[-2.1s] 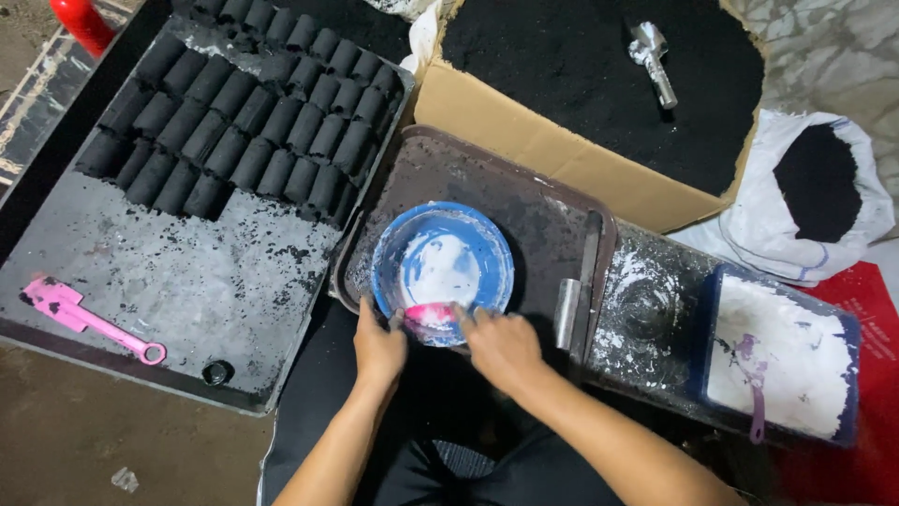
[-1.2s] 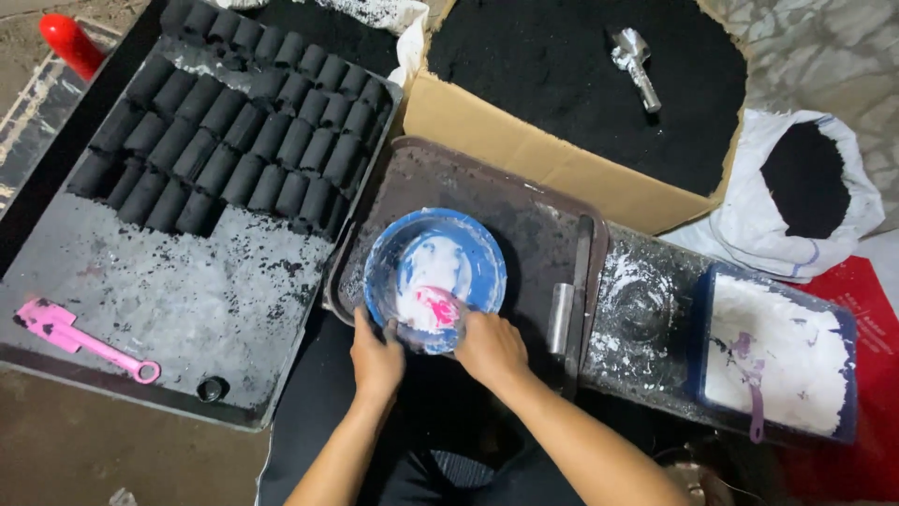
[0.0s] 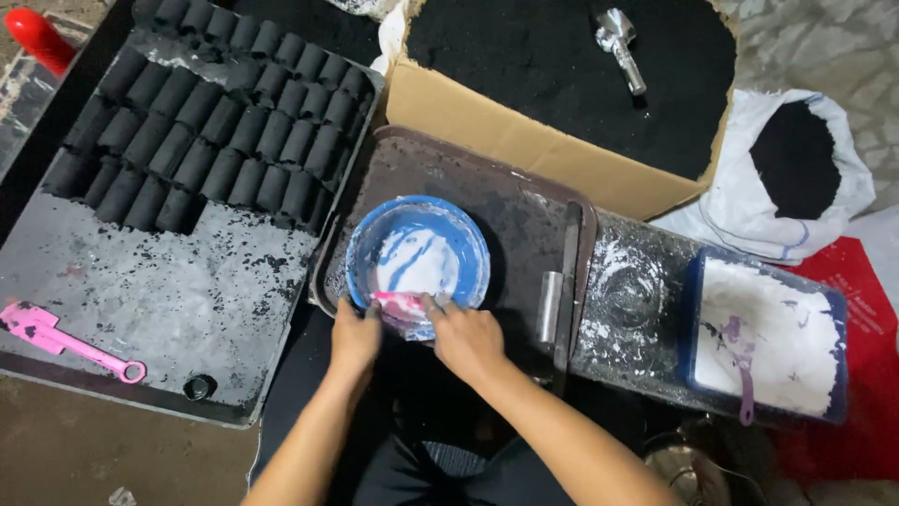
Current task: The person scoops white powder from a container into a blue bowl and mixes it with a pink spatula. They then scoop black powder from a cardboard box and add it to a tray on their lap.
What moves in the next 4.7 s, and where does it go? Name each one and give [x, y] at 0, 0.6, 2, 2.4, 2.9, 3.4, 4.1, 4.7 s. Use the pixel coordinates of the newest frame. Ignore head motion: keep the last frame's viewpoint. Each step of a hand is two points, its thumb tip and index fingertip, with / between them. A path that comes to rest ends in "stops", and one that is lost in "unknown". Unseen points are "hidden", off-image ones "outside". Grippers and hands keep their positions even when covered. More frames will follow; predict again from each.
bright pink plastic spoon: [413, 302] [422, 257] [417, 285] [410, 291] [441, 282] [440, 309] [431, 313] [450, 300]
left hand: [379, 299]/[358, 295] [373, 253]/[358, 234] [363, 265]/[355, 251] [373, 260]/[360, 246] [372, 254]/[366, 242] [372, 253]/[374, 241] [369, 257]/[363, 243] [366, 258]/[362, 246]
right hand: [443, 326]/[425, 299] [445, 290]/[432, 263] [431, 305]/[425, 304] [439, 311]/[419, 290] [472, 298]/[457, 283] [460, 326]/[450, 312] [456, 328]/[445, 318] [478, 330]/[466, 310]

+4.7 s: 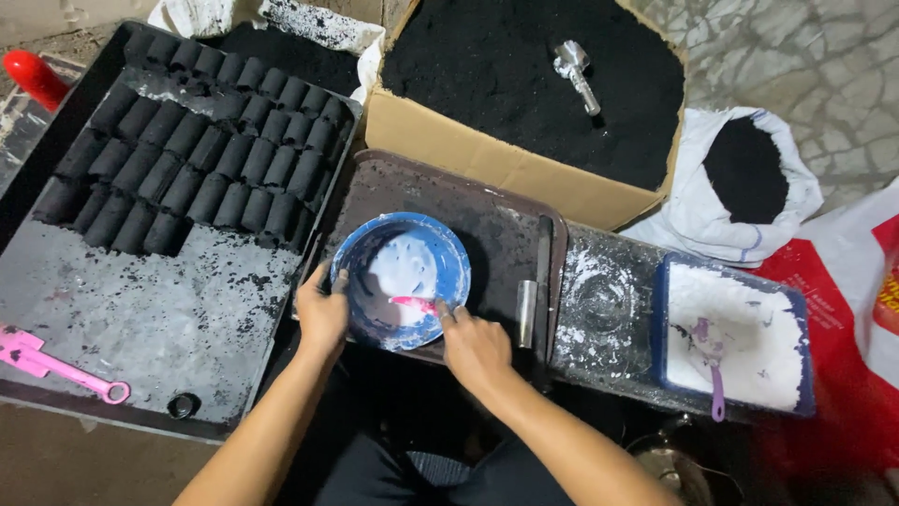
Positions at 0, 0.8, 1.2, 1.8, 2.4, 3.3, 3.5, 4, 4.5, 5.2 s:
round blue bowl: [400, 281] [397, 279] [396, 281] [390, 277] [393, 272] [387, 262] [395, 269] [387, 267] stops
bright pink plastic spoon: [426, 305] [430, 317] [386, 302] [400, 323] [379, 277] [423, 282] [405, 316] [407, 242] [395, 308] [400, 297]
left hand: [344, 269]/[340, 258] [344, 267]/[337, 258] [345, 267]/[338, 257] [335, 272]/[330, 261] [338, 265]/[336, 252] [327, 262]/[323, 250] [337, 263]/[340, 254] [323, 270]/[322, 260] [319, 271]/[317, 261] [321, 268]/[322, 253]
right hand: [453, 332]/[441, 314] [454, 330]/[436, 317] [411, 327]/[399, 301] [424, 345]/[408, 326] [403, 298]/[391, 287] [443, 312]/[436, 286] [422, 359]/[416, 315] [424, 274]/[420, 256] [423, 317]/[405, 306] [426, 304]/[416, 302]

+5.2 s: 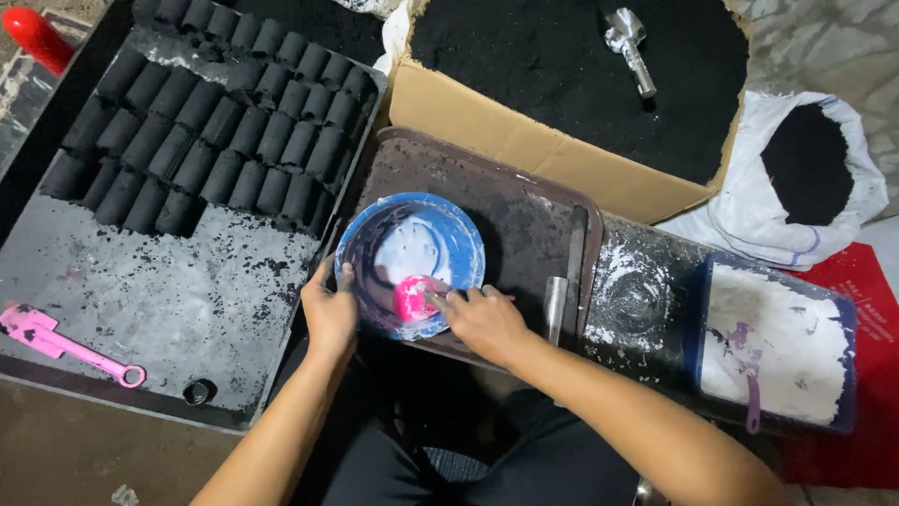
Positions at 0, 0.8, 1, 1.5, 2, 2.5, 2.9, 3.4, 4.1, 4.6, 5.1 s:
bright pink plastic spoon: [428, 298] [419, 234] [392, 277] [405, 244] [417, 285] [440, 266] [417, 293] [421, 285] [428, 231] [419, 245] [427, 270]
left hand: [347, 264]/[348, 248] [344, 261]/[342, 248] [337, 260]/[337, 246] [348, 262]/[345, 245] [340, 261]/[340, 246] [328, 266]/[326, 252] [334, 267]/[332, 249] [332, 261]/[332, 246] [336, 260]/[337, 243] [334, 258]/[334, 244] [328, 253]/[328, 242]
right hand: [457, 308]/[446, 305] [447, 266]/[437, 240] [423, 304]/[406, 278] [433, 263]/[417, 254] [439, 286]/[442, 290] [463, 292]/[455, 270] [441, 336]/[433, 299] [449, 318]/[438, 298] [450, 268]/[437, 241] [448, 274]/[436, 251] [457, 296]/[440, 269]

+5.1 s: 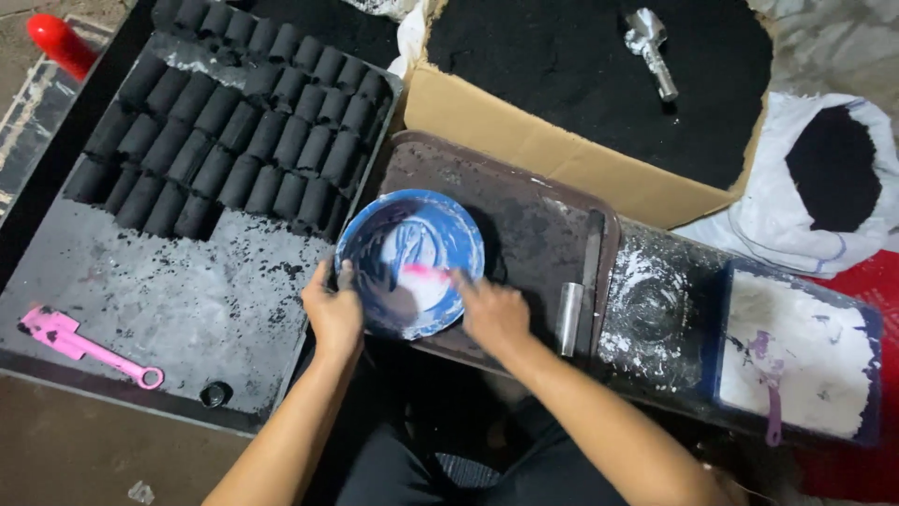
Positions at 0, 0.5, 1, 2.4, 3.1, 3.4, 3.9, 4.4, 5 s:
bright pink plastic spoon: [441, 275] [434, 294] [452, 272] [452, 262] [412, 285] [435, 271] [451, 274] [425, 300] [426, 241]
left hand: [343, 259]/[343, 248] [340, 262]/[342, 250] [356, 258]/[357, 244] [343, 265]/[336, 248] [342, 273]/[340, 257] [337, 269]/[333, 254] [341, 280]/[336, 261] [355, 275]/[356, 261] [349, 269]/[348, 250]
right hand: [471, 302]/[454, 275] [464, 326]/[449, 300] [472, 287]/[475, 294] [478, 274]/[471, 266] [426, 290]/[425, 287] [466, 292]/[456, 283] [465, 282]/[475, 290] [439, 316]/[440, 306] [455, 253]/[444, 245]

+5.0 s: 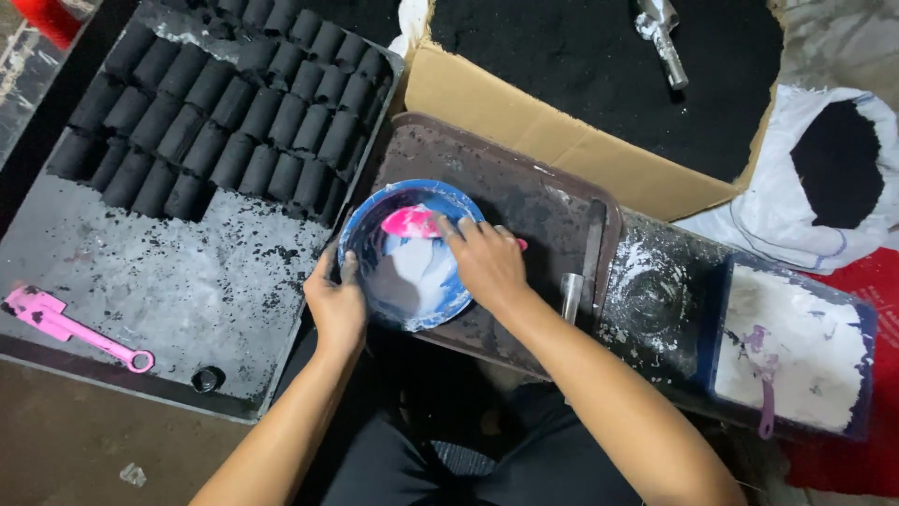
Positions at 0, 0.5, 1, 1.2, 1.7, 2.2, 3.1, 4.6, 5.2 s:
round blue bowl: [413, 254] [414, 253] [403, 240] [411, 242] [409, 251] [410, 252] [411, 251] [402, 251] [396, 245]
bright pink plastic spoon: [428, 225] [453, 278] [447, 226] [436, 287] [428, 265] [420, 242] [409, 266] [409, 288] [445, 246]
left hand: [350, 252]/[348, 233] [346, 250]/[346, 234] [340, 239]/[332, 229] [350, 245]/[343, 231] [344, 256]/[339, 242] [341, 261]/[339, 245] [342, 253]/[341, 237] [334, 252]/[330, 238] [335, 253]/[325, 242]
right hand: [458, 239]/[447, 230] [476, 284]/[472, 285] [472, 249]/[462, 227] [456, 324]/[452, 294] [455, 295]/[444, 271] [446, 262]/[437, 255] [438, 265]/[429, 262] [443, 294]/[417, 278] [467, 275]/[459, 246]

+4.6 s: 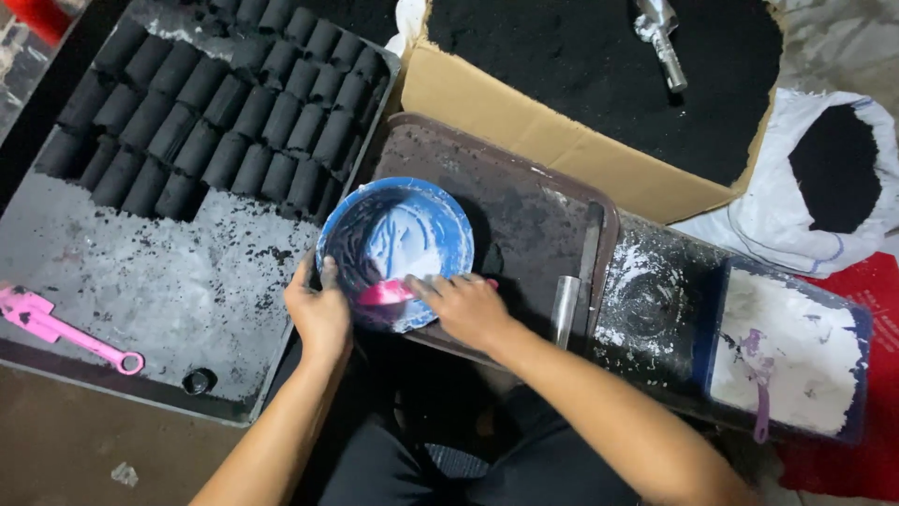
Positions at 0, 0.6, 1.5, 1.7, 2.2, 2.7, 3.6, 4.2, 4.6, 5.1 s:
bright pink plastic spoon: [402, 291] [439, 249] [411, 268] [427, 257] [421, 212] [394, 244] [430, 227] [415, 288] [413, 227] [414, 283]
left hand: [325, 255]/[321, 241] [326, 256]/[316, 244] [329, 268]/[322, 252] [319, 269]/[311, 254] [315, 268]/[306, 254] [322, 263]/[316, 248] [318, 272]/[312, 259] [329, 263]/[323, 247] [323, 269]/[318, 251] [323, 274]/[314, 263]
right hand: [437, 298]/[410, 282] [461, 279]/[454, 249] [431, 280]/[427, 283] [458, 268]/[450, 270] [453, 233]/[445, 223] [427, 254]/[409, 244] [452, 268]/[447, 233] [437, 303]/[429, 299] [430, 246]/[429, 244] [431, 335]/[429, 277]

